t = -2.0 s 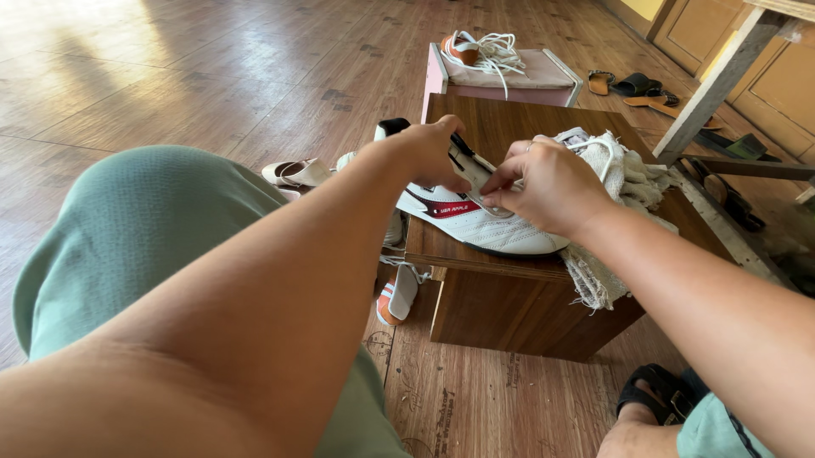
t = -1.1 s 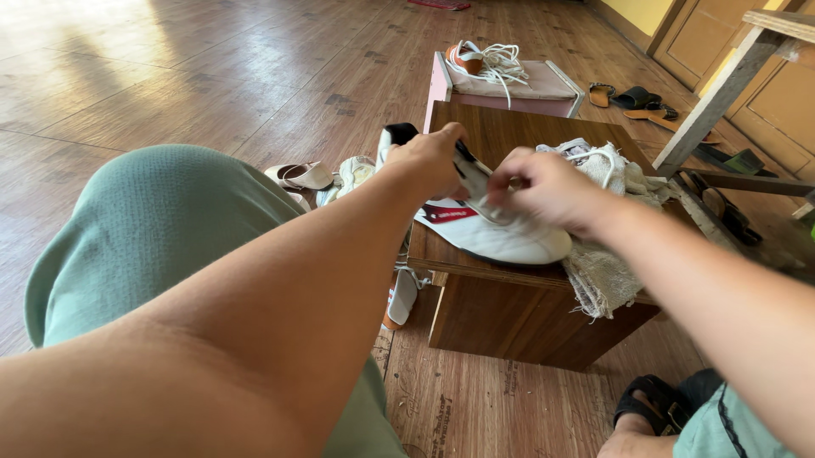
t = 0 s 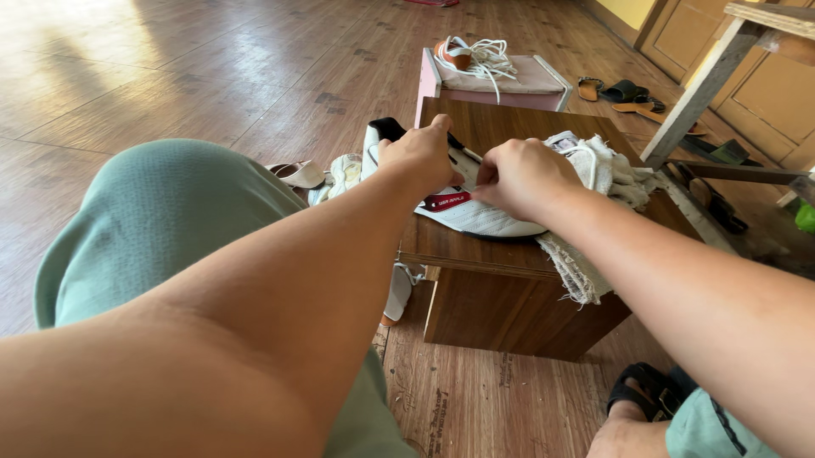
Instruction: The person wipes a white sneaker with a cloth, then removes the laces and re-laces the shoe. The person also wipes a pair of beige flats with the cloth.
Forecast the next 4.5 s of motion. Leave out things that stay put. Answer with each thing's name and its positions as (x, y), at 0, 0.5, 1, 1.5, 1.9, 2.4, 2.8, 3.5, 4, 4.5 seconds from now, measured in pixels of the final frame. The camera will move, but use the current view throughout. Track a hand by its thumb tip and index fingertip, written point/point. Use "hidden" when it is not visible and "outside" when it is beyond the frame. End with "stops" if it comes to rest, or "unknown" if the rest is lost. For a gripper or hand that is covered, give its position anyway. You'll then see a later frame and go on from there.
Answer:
white shoelace: (560, 155) (514, 196) (526, 240) (500, 228) (509, 237) (496, 224) (527, 218) (514, 230) (506, 237) (506, 205)
left hand: (460, 186)/(445, 133) (456, 186)/(441, 131) (457, 181)/(442, 128) (456, 186)/(440, 135) (457, 183)/(441, 131) (455, 183)/(439, 130) (459, 183)/(442, 130) (476, 189)/(453, 143) stops
right hand: (474, 200)/(490, 187) (509, 158)/(522, 174) (483, 223)/(478, 223) (473, 192)/(485, 186) (489, 202)/(501, 212) (482, 185)/(489, 196) (573, 144)/(584, 129) (496, 182)/(508, 187) (502, 178)/(507, 187) (561, 111)/(541, 121)

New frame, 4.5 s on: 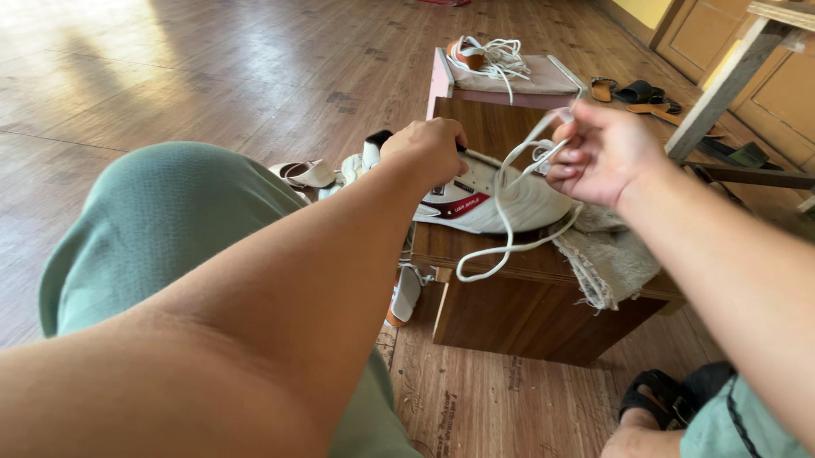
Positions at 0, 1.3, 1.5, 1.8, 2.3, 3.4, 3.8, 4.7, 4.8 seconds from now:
white shoelace: (512, 204) (517, 179) (525, 181) (523, 221) (520, 220) (546, 202) (545, 201) (605, 179) (568, 179)
left hand: (463, 175)/(459, 146) (460, 173)/(454, 148) (459, 172)/(456, 147) (461, 173)/(455, 147) (456, 173)/(449, 148) (474, 197)/(454, 151) stops
right hand: (569, 109)/(549, 119) (591, 122)/(588, 128) (591, 133)/(597, 122) (515, 185)/(519, 182) (498, 195)/(510, 178) (538, 120)/(533, 127) (554, 140)/(554, 123) (525, 159)/(528, 161) (570, 127)/(564, 128)

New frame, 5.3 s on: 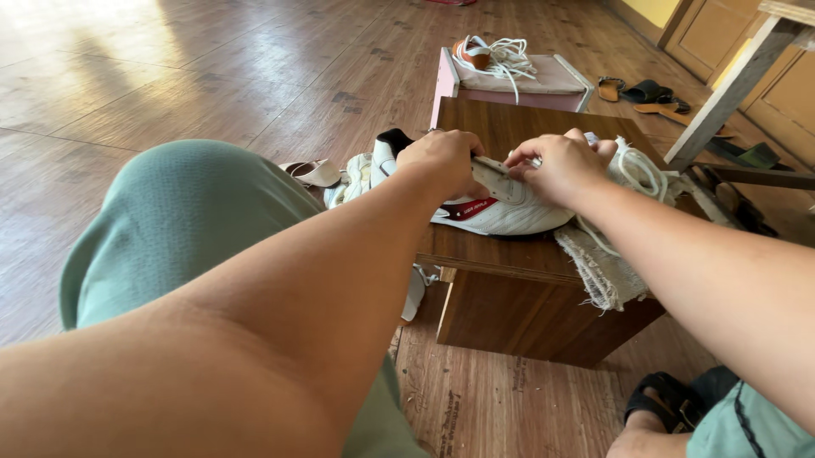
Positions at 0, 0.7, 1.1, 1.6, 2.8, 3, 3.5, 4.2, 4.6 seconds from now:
white shoelace: (624, 176) (620, 169) (630, 175) (617, 196) (539, 65) (533, 58) (494, 59) (555, 76) (495, 34)
left hand: (484, 201)/(475, 154) (477, 205)/(481, 157) (472, 200)/(479, 142) (490, 180)/(473, 147) (556, 61)/(550, 96) (487, 6)/(510, 48) (448, 45)/(438, 74) (478, 17)/(487, 54) (475, 27)/(467, 63)
right hand: (508, 177)/(511, 166) (546, 163)/(551, 167) (695, 94)/(700, 92) (605, 178)/(649, 178) outside/(604, 6) (556, 61)/(552, 62) (496, 72)/(488, 71) (546, 97)/(547, 96) (547, 21)/(541, 47)

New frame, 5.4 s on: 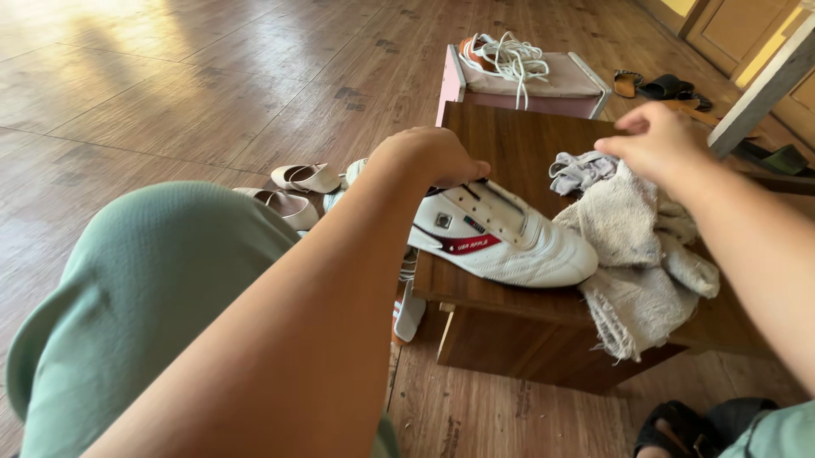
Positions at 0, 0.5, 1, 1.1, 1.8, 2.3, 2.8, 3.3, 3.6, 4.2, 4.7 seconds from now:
white sneaker with red and black trim: (478, 234) (477, 226) (478, 222) (482, 220) (461, 222) (459, 224) (485, 227) (483, 228) (488, 197) (475, 192) (512, 206)
off-white frayed cloth: (637, 254) (671, 207) (587, 266) (573, 251) (509, 248) (526, 257) (624, 258) (585, 266) (572, 258) (603, 248) (590, 214)
left hand: (480, 165)/(442, 164) (464, 169)/(457, 181) (486, 165)/(468, 145) (496, 176)/(480, 155) (482, 164)/(490, 170) (479, 160)/(482, 167) (462, 166)/(448, 136) (439, 260)/(430, 173) (471, 184)/(439, 151) (448, 174)/(426, 160) (446, 232)/(459, 200)
right hand: (598, 156)/(630, 133) (684, 146)/(705, 122) (564, 223)/(574, 201) (543, 203)/(552, 182) (510, 200)/(520, 182) (508, 198)/(522, 178) (630, 210)/(658, 181) (560, 214)/(557, 183) (558, 183)/(570, 174) (621, 179)/(628, 165) (618, 179)/(621, 169)

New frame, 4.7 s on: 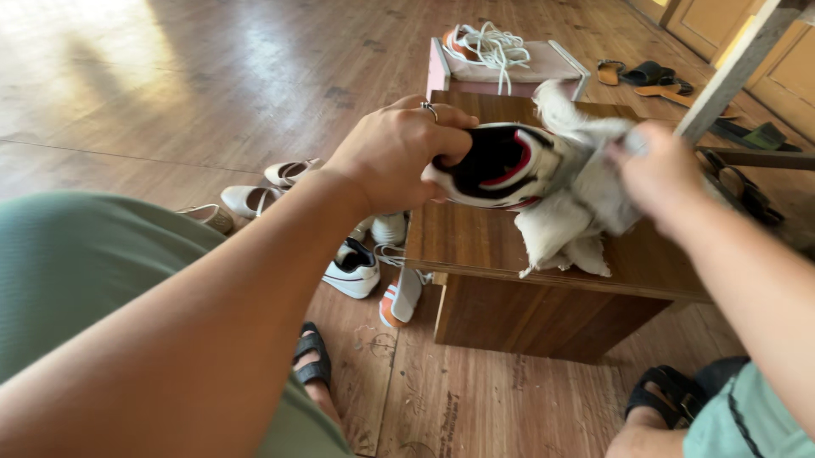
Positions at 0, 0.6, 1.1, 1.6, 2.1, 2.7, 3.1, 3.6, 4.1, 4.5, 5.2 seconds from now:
white sneaker with red and black trim: (499, 165) (511, 186) (505, 191) (497, 206) (516, 190) (505, 177) (467, 204) (453, 174) (455, 173) (449, 169) (485, 180)
off-white frayed cloth: (579, 184) (591, 202) (577, 194) (566, 190) (612, 182) (614, 195) (572, 222) (556, 220) (468, 180) (552, 232) (560, 184)
left hand: (441, 198)/(452, 167) (436, 200)/(463, 202) (438, 206)/(464, 210) (437, 210)/(460, 215) (438, 215)/(462, 220) (444, 209)/(445, 173) (425, 202)/(409, 171) (417, 140)/(402, 147) (401, 144)/(409, 152) (426, 159)/(415, 142) (427, 215)/(453, 213)
right hand: (602, 147)/(606, 139) (585, 148)/(590, 142) (543, 151)/(548, 133) (498, 159)/(497, 146) (622, 104)/(621, 108) (640, 120)/(638, 126) (539, 184)/(547, 170) (535, 147)/(549, 146) (422, 211)/(425, 186) (573, 225)/(573, 228) (549, 146)/(553, 141)

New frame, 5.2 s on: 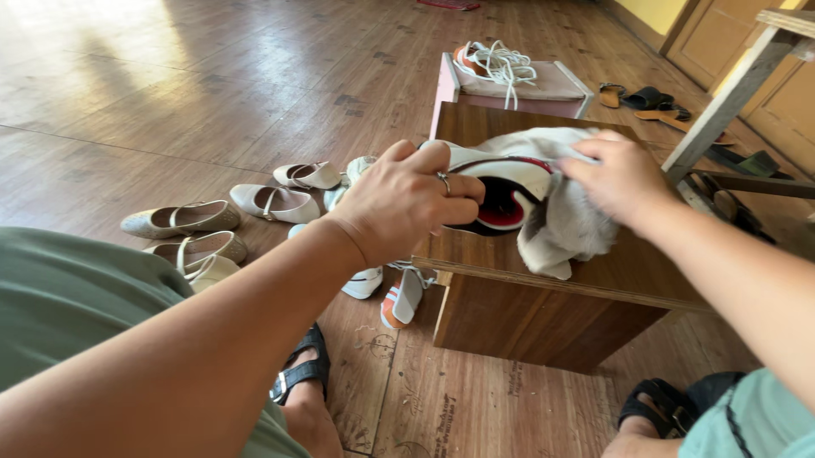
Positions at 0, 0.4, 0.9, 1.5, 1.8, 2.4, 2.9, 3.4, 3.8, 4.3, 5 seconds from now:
white sneaker with red and black trim: (499, 188) (492, 199) (507, 172) (461, 162) (465, 146) (470, 172) (471, 134) (460, 175) (432, 183) (459, 183) (482, 197)
off-white frayed cloth: (567, 197) (523, 174) (557, 210) (480, 260) (543, 231) (521, 208) (547, 262) (545, 235) (496, 214) (533, 215) (555, 267)
left hand: (441, 219)/(467, 219) (443, 227)/(464, 215) (466, 210)/(483, 181) (456, 161)/(430, 134) (439, 113)/(411, 123) (446, 139)/(464, 150) (438, 88)/(433, 108) (426, 115)/(431, 127) (423, 109)/(423, 128) (444, 122)/(427, 145) (486, 211)/(449, 151)
right hand: (557, 160)/(561, 155) (491, 159)/(492, 147) (571, 151)/(565, 161) (481, 196)/(493, 184) (559, 140)/(556, 132) (469, 182)/(475, 172) (547, 248)/(542, 230) (506, 158)/(510, 148) (434, 141)/(445, 125) (515, 147)/(527, 142) (553, 193)/(564, 186)

